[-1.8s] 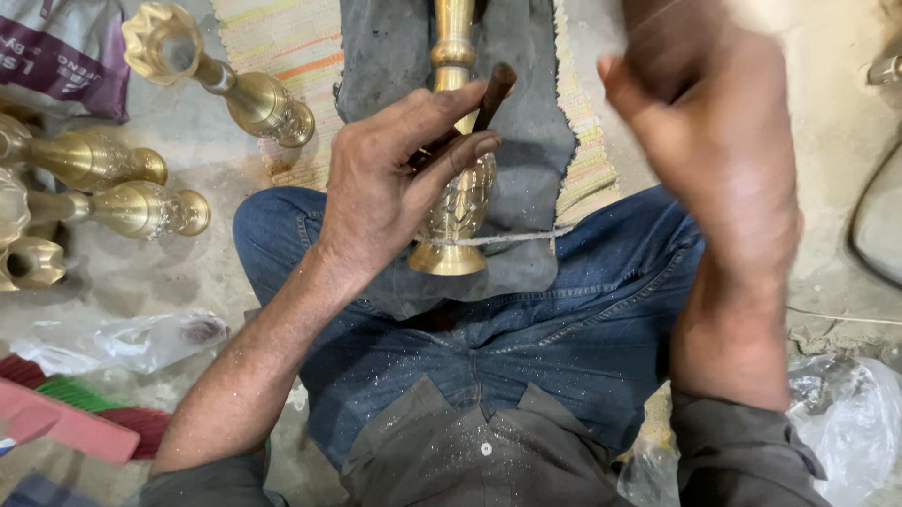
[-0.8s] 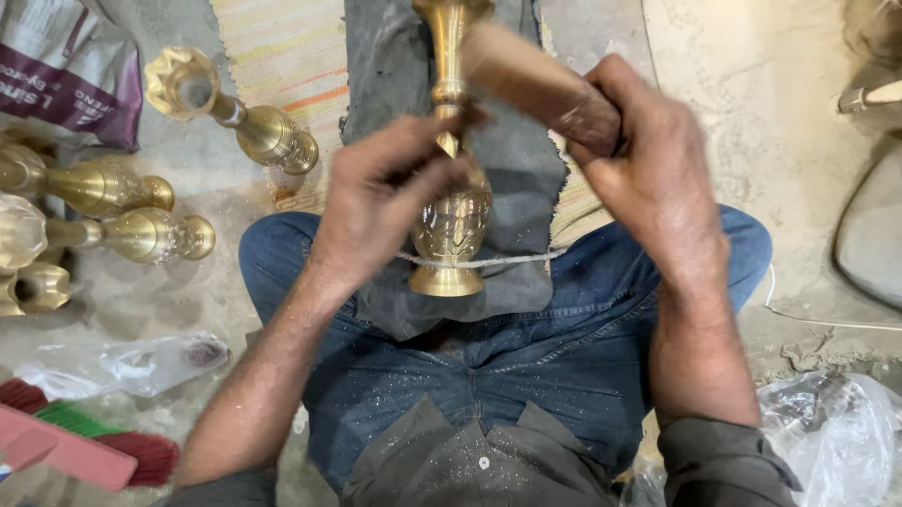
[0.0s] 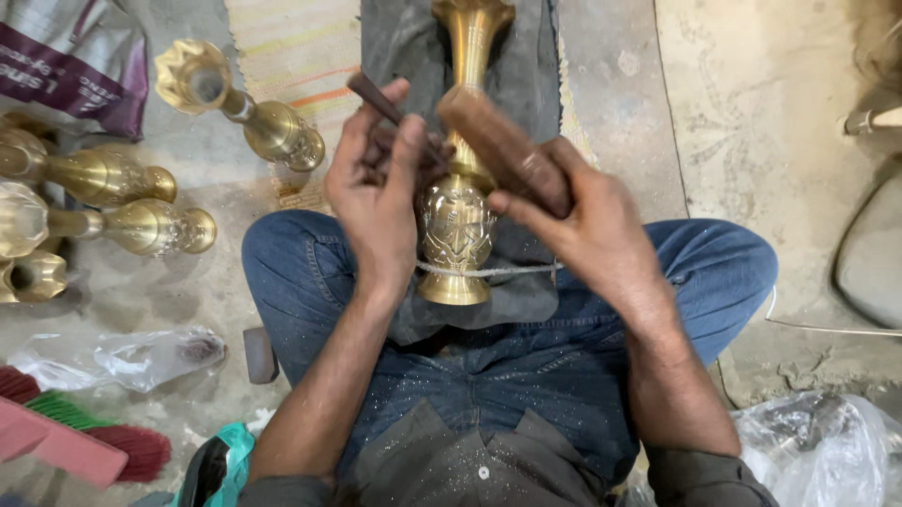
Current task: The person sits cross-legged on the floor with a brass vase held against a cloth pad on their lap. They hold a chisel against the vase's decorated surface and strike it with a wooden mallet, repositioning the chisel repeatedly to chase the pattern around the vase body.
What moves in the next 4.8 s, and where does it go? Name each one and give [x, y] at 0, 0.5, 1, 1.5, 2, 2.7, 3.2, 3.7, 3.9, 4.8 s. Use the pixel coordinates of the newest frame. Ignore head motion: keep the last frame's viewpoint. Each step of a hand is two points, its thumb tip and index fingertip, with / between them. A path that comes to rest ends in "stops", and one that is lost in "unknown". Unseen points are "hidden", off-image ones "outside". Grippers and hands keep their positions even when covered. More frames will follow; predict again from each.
dark metal chisel: [395, 115] [462, 177] [470, 177] [472, 179] [464, 169] [474, 177] [476, 168] [474, 162] [478, 164] [486, 163]
wooden block mallet: [510, 156] [524, 122] [579, 66] [557, 127] [567, 113] [553, 121] [597, 84] [616, 96] [574, 95] [594, 88]
left hand: [416, 131]/[401, 92] [477, 202]/[460, 158] [482, 204]/[472, 161] [482, 205]/[474, 160] [480, 197]/[469, 148] [486, 199]/[473, 147] [485, 201]/[475, 153] [486, 193]/[473, 144] [488, 195]/[470, 149] [493, 193]/[481, 142]
right hand: [501, 207]/[534, 175] [577, 138]/[584, 92] [601, 123]/[633, 96] [625, 142]/[635, 111] [603, 136]/[631, 105] [607, 126]/[627, 116] [610, 140]/[622, 110] [628, 133]/[640, 92] [647, 117]/[654, 97] [618, 131]/[648, 126]

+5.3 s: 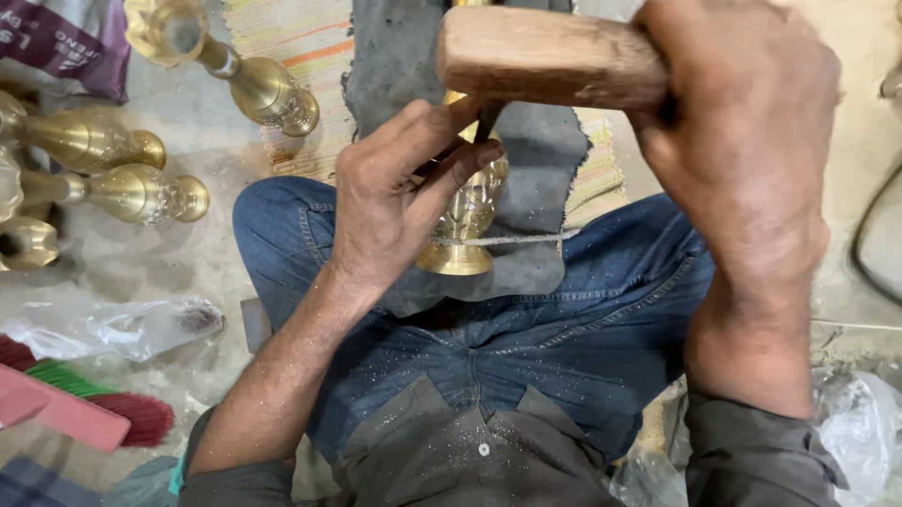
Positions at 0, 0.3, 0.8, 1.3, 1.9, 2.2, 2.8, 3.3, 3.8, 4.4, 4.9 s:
dark metal chisel: [486, 124] [485, 122] [474, 116] [480, 115] [483, 120] [485, 120] [468, 124] [472, 110] [476, 112] [482, 108] [487, 112]
wooden block mallet: [567, 62] [657, 34] [642, 23] [576, 47] [575, 60] [606, 6] [564, 64] [571, 20] [558, 47] outside [573, 48]
left hand: [492, 158]/[481, 100] [486, 159]/[477, 101] [489, 155]/[472, 93] [488, 153]/[472, 96] [492, 157]/[481, 93] [490, 158]/[482, 96] [477, 149]/[465, 92] [479, 144]/[462, 105] [488, 148]/[480, 86] [489, 149]/[480, 100] [495, 154]/[488, 89]
right hand: [623, 76]/[644, 45] [633, 90]/[650, 56] [661, 57]/[696, 50] [608, 56]/[661, 42] [620, 77]/[642, 34] [613, 76]/[641, 48] [605, 74]/[641, 39] [610, 47]/[645, 24] [599, 60]/[639, 17] [593, 58]/[644, 26] [600, 60]/[644, 43]

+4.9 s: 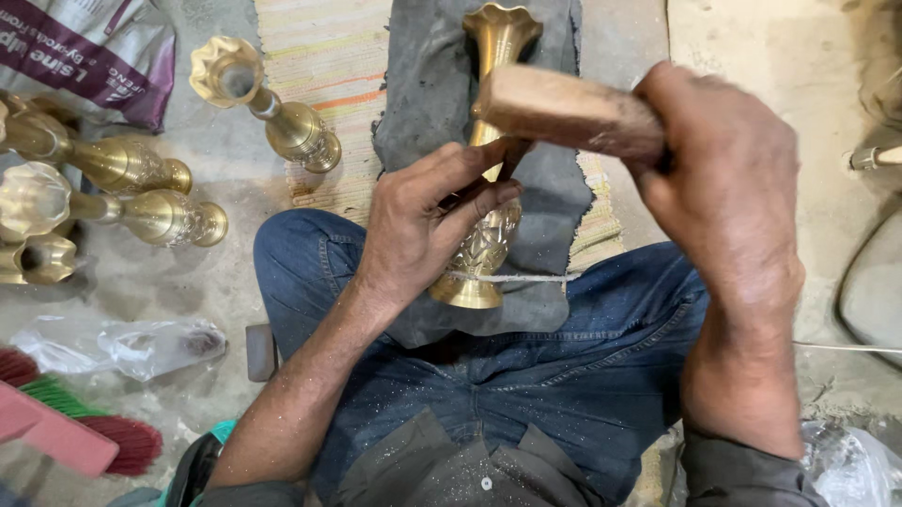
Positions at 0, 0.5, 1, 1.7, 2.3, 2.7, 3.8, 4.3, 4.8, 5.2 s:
dark metal chisel: [507, 163] [495, 150] [496, 154] [500, 153] [501, 150] [502, 151] [498, 154] [491, 142] stops
wooden block mallet: [585, 115] [591, 103] [580, 76] [567, 103] [641, 65] [614, 62] [657, 61] [621, 64] [639, 50] [628, 39]
left hand: [513, 200]/[510, 144] [507, 189]/[502, 134] [508, 189]/[493, 139] [509, 188]/[499, 141] [507, 188]/[502, 138] [503, 189]/[501, 137] [505, 189]/[494, 138] [499, 180]/[488, 127] stops
right hand: [608, 126]/[646, 116] [619, 133]/[640, 100] [604, 95]/[640, 84] [606, 117]/[628, 94] [599, 120]/[627, 96] [601, 125]/[635, 108] [617, 110]/[639, 81] [603, 105]/[638, 74] [597, 86]/[628, 82] [604, 91]/[629, 68]

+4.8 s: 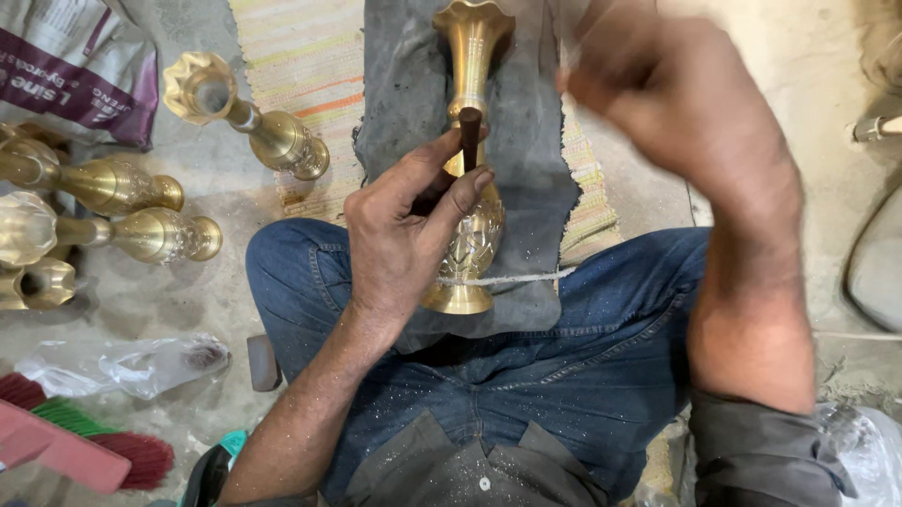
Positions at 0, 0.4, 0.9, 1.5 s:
wooden block mallet: [613, 39] [601, 29] [609, 38] [558, 34]
right hand: [573, 80]/[604, 73] [580, 84]/[604, 59] [570, 99]/[609, 78] [576, 93]/[620, 85]

